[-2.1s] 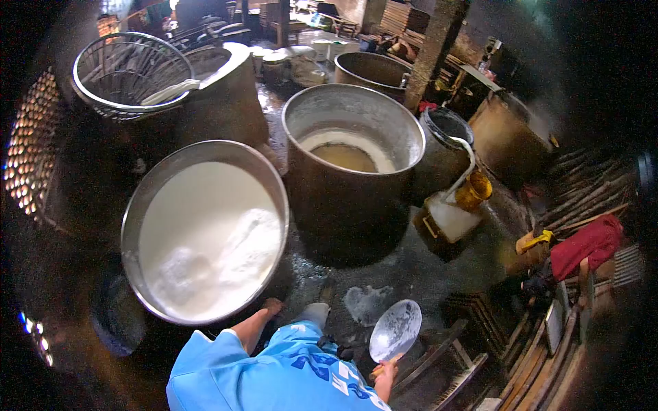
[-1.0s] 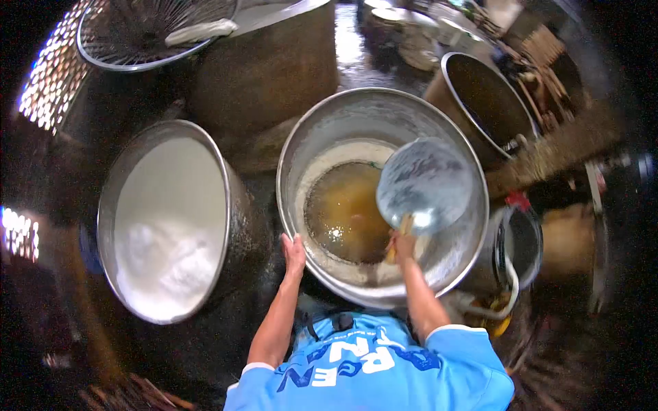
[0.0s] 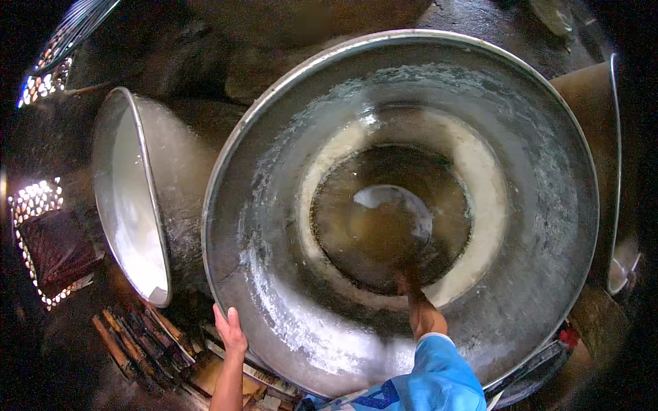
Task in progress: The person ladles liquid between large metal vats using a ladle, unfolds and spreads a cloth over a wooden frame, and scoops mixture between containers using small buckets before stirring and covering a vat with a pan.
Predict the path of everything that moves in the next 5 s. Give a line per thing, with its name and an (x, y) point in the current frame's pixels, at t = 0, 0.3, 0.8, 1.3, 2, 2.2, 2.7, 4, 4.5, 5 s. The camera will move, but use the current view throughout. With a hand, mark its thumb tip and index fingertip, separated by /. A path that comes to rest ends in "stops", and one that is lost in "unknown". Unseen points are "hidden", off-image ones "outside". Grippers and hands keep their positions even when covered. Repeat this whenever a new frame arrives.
metal ladle with wooden handle: (392, 225) (380, 237) (483, 374) outside (424, 212) (395, 227) (394, 286) (433, 255) (407, 228) (377, 264)
left hand: (230, 308)/(224, 297) (231, 314)/(226, 302) (231, 310)/(224, 292) (231, 313)/(224, 296) (231, 312)/(226, 302) (232, 310)/(227, 301) (231, 319)/(226, 308) (234, 322)/(226, 308) (232, 310)/(227, 302) (233, 320)/(227, 309)
right hand: (393, 273)/(396, 274) (373, 295)/(377, 297) (430, 407)/(434, 408) outside (451, 244)/(470, 229) (413, 269)/(421, 261) (367, 343)/(374, 345) (424, 314)/(425, 310) (434, 257)/(431, 255) (361, 330)/(366, 328)

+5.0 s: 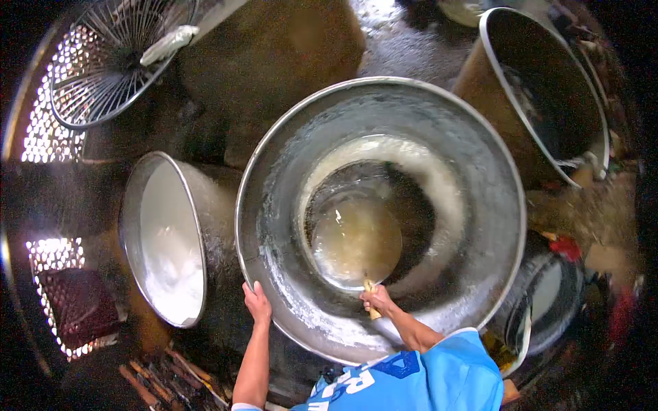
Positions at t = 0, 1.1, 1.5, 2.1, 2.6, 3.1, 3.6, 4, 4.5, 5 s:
metal ladle with wooden handle: (357, 240) (549, 328) (347, 282) (397, 184) (364, 235) (445, 259) (568, 342) (424, 236) (385, 200) (347, 237)
left hand: (257, 282)/(252, 281) (261, 274)/(260, 265) (262, 284)/(251, 277) stops
right hand: (361, 297)/(365, 295) (461, 366)/(459, 359) (334, 321)/(334, 315) (429, 204)/(435, 196) (374, 279)/(370, 280) (415, 322)/(420, 320) (526, 349)/(523, 351) (411, 297)/(417, 294) (417, 217)/(421, 203) (345, 286)/(348, 285)

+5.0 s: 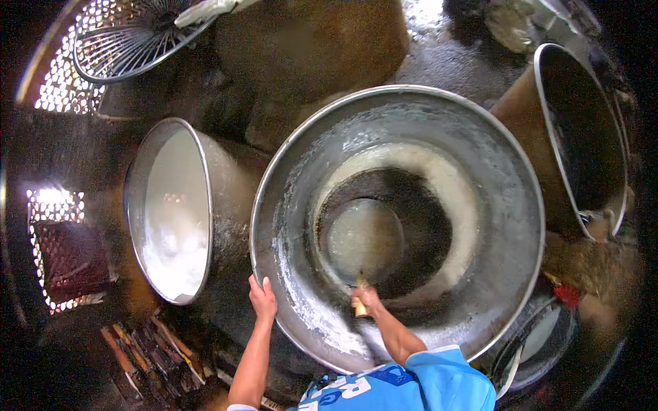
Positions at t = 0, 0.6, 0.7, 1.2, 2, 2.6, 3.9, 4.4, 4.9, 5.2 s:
metal ladle with wooden handle: (364, 242) (535, 319) (547, 343) (450, 260) (382, 245) (479, 273) (295, 341) (314, 357) (334, 372) (334, 372)
left hand: (266, 279)/(258, 275) (266, 279)/(255, 271) (265, 279)/(255, 270) (267, 283)/(259, 278) (266, 276)/(258, 272) (267, 280)/(257, 271) (250, 363)/(252, 364) (267, 366)/(268, 364) (355, 399)/(355, 394) (351, 410)/(351, 406)
right hand: (352, 292)/(356, 292) (480, 366)/(479, 368) (499, 375)/(497, 379) (416, 335)/(420, 332) (390, 285)/(388, 286) (437, 353)/(440, 351) (285, 371)/(283, 372) (294, 395)/(293, 394) outside outside

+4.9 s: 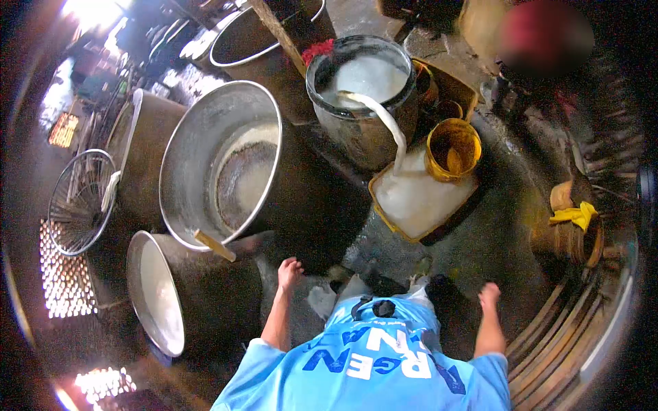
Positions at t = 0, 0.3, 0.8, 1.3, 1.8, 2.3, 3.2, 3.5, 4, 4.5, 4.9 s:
yellow bucket with wire handle: (452, 150) (452, 150) (452, 150) (452, 150) (452, 150) (452, 150) (452, 150) (452, 150) (456, 154) (443, 159) (438, 163)
left hand: (296, 263)/(297, 261) (342, 293)/(340, 291) (375, 207)/(375, 205) (418, 224)/(415, 225) (461, 217)/(456, 217) (423, 42)/(408, 38) (401, 47)/(390, 44) (401, 46)/(390, 44) (416, 48)/(410, 47) (456, 157)/(452, 161) (433, 197)/(433, 197)
right hand: (487, 284)/(485, 285) (512, 319)/(512, 318) (512, 248)/(513, 244) (530, 155)/(530, 153) (521, 120)/(520, 118) (471, 83)/(470, 82) (432, 76)/(433, 72) (436, 78)/(438, 78) (457, 115)/(451, 115) (458, 147)/(454, 140) (435, 191)/(435, 175)

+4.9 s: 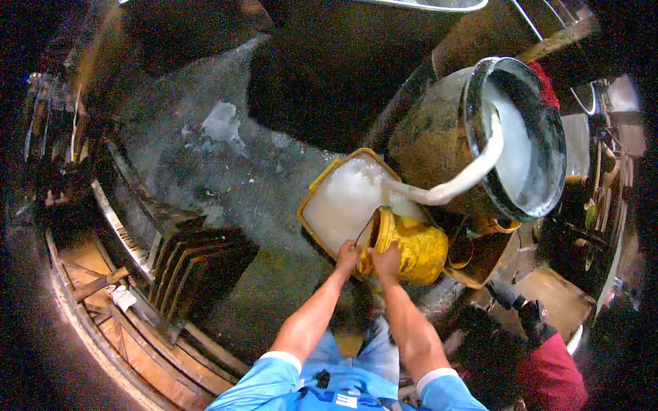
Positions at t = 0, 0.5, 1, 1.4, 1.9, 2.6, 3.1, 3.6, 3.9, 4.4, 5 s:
yellow bucket with wire handle: (405, 248) (382, 233) (378, 234) (425, 265) (558, 305) (577, 180) (540, 269) (401, 251) (387, 232) (365, 221) (378, 243)
left hand: (359, 245)/(359, 244) (339, 225)/(340, 224) (388, 246)/(384, 243) (477, 298)/(459, 296) (621, 290)/(609, 274) (571, 112)/(561, 118) (558, 307)/(552, 292) (368, 229)/(372, 230) (353, 213)/(356, 213) (347, 199)/(348, 200) (398, 268)/(391, 262)
right hand: (368, 249)/(390, 246) (350, 229)/(366, 226) (394, 259)/(398, 256) (432, 310)/(435, 306) (576, 339)/(575, 332) (594, 108)/(596, 113) (540, 331)/(540, 321) (382, 234)/(400, 241) (358, 216)/(374, 220) (362, 211)/(372, 212) (375, 284)/(379, 282)

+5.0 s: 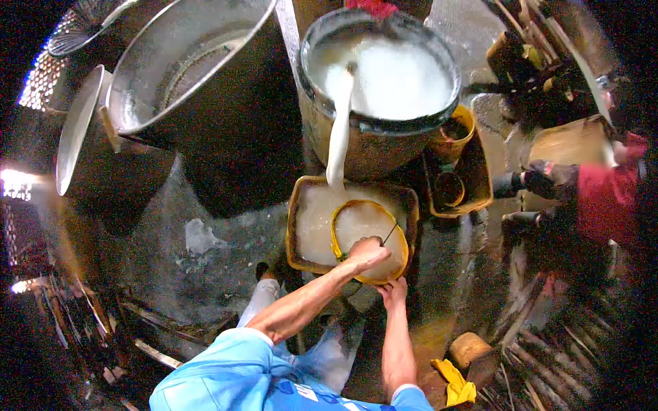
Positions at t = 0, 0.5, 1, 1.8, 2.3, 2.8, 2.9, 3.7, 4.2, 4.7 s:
yellow bucket with wire handle: (369, 241) (462, 184) (398, 42) (443, 202) (369, 229) (353, 226) (349, 227) (376, 235) (408, 110) (395, 62)
left hand: (386, 252)/(379, 251) (571, 106)/(533, 117) outside (490, 271)/(490, 239) (335, 238)/(338, 237) (316, 233)/(318, 232) (315, 232)/(317, 231) (424, 217)/(402, 228) (448, 7)/(437, 33) (372, 9)/(377, 17)
right hand: (391, 277)/(394, 272) (548, 250)/(538, 238) outside (477, 284)/(474, 274) (339, 233)/(358, 228) (326, 229)/(340, 221) (326, 230)/(339, 221) (411, 283)/(412, 275) (492, 58)/(486, 69) outside

